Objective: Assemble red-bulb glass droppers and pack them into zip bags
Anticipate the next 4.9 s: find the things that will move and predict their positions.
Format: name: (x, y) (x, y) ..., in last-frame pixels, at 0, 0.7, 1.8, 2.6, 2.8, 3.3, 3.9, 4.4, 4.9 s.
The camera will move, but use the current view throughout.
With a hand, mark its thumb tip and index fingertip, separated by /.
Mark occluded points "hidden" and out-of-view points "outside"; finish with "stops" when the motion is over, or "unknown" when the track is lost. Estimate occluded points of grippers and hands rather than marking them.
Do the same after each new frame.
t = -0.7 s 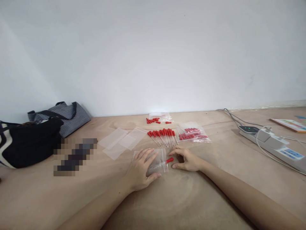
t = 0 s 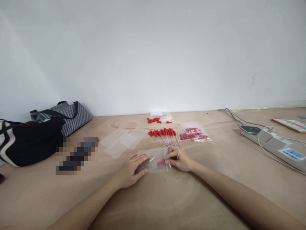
red-bulb glass dropper: hidden hidden (175, 147) (153, 163) stops
red-bulb glass dropper: hidden hidden hidden hidden hidden hidden (176, 147) (159, 156) (153, 159)
right hand: (165, 163)/(163, 161) (163, 130)/(166, 129) (181, 137)/(184, 141) (165, 156)/(164, 161) (168, 139)/(168, 139) (163, 136)/(162, 129) (177, 142)/(179, 138) (163, 154)/(166, 152) (159, 156)/(159, 158)

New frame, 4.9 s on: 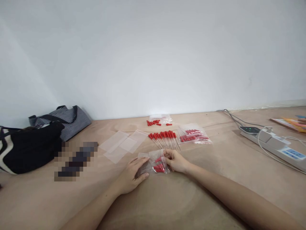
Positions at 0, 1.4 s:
right hand: (160, 159)/(160, 161) (182, 135)/(182, 135)

